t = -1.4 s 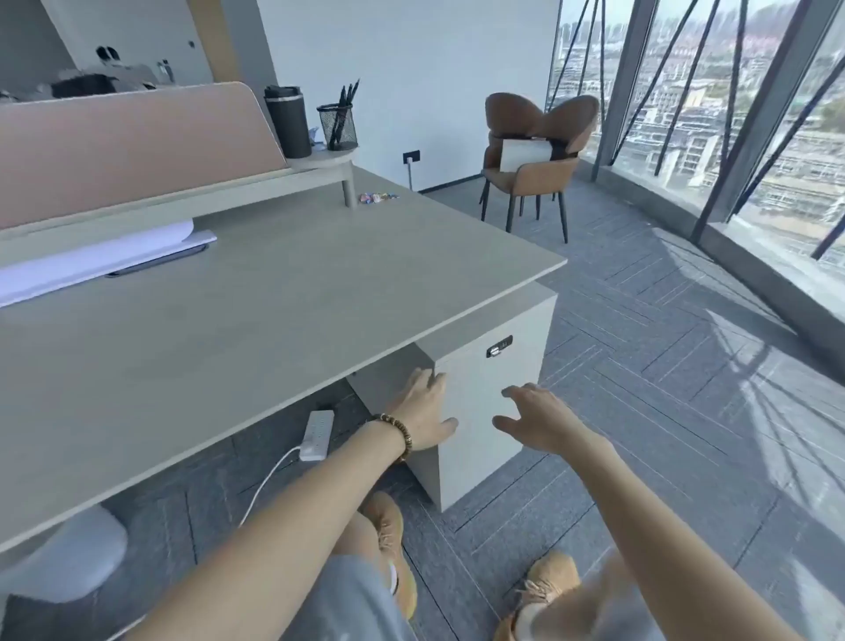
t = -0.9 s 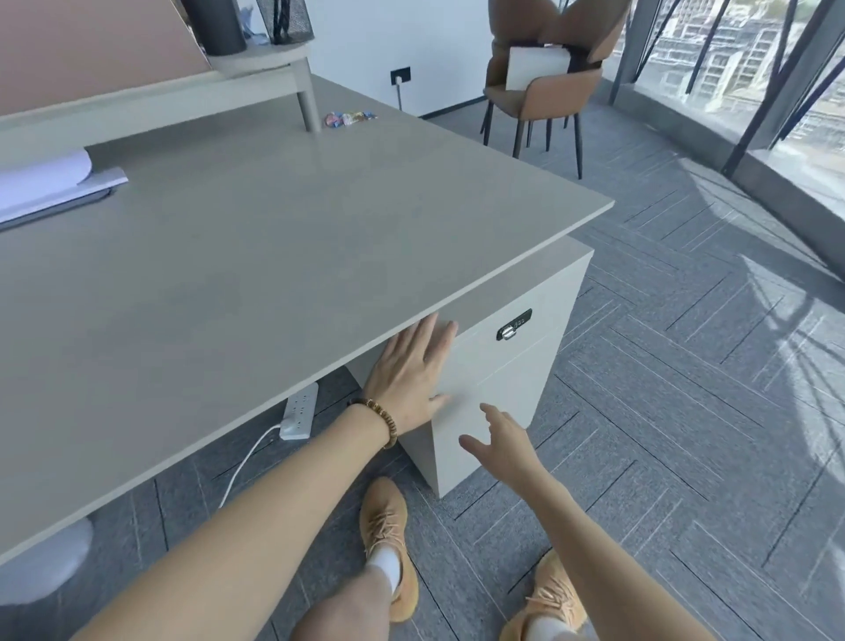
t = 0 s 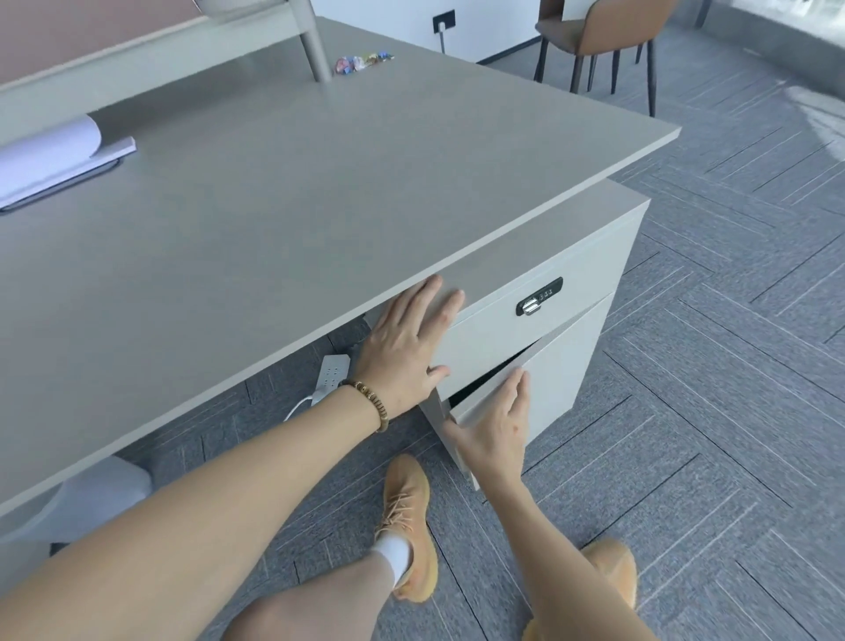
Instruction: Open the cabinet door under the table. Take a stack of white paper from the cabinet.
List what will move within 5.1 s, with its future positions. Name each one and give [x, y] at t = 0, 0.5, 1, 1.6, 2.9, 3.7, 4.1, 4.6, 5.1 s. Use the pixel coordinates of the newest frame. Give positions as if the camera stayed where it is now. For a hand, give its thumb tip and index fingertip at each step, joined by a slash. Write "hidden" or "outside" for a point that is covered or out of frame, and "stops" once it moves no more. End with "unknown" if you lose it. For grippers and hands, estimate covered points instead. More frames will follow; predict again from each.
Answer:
light gray cabinet door: [539, 383] [580, 426] [648, 425] [679, 405] [705, 401] stops
stack of white paper: hidden [496, 413] [496, 413] [496, 413] [482, 389] [510, 422] [515, 431] [548, 478] [635, 602]
left hand: [443, 371]/[451, 291] [440, 375]/[449, 296] [452, 384]/[444, 298] [458, 371]/[442, 297] [502, 436]/[459, 428] [512, 471]/[477, 467] [507, 455]/[494, 469] [533, 487]/[506, 490] outside/[554, 606]
right hand: [441, 418]/[519, 369] [560, 504]/[595, 420] [743, 502]/[728, 437] [668, 409]/[744, 364] [527, 411]/[538, 399] [560, 456]/[561, 445] [547, 451]/[547, 450] [587, 507]/[588, 504] outside

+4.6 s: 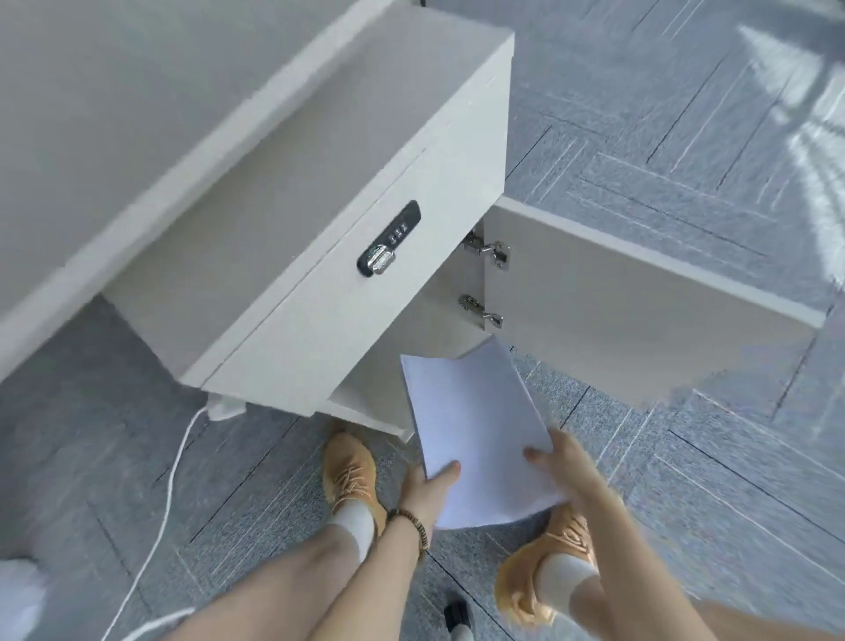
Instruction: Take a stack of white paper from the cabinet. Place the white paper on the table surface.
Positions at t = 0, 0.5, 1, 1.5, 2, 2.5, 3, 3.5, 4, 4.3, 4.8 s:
stack of white paper: [481, 436] outside hidden hidden hidden hidden hidden hidden outside outside outside
left hand: [465, 458]/[440, 463] outside unknown
right hand: [527, 453]/[528, 445] outside unknown

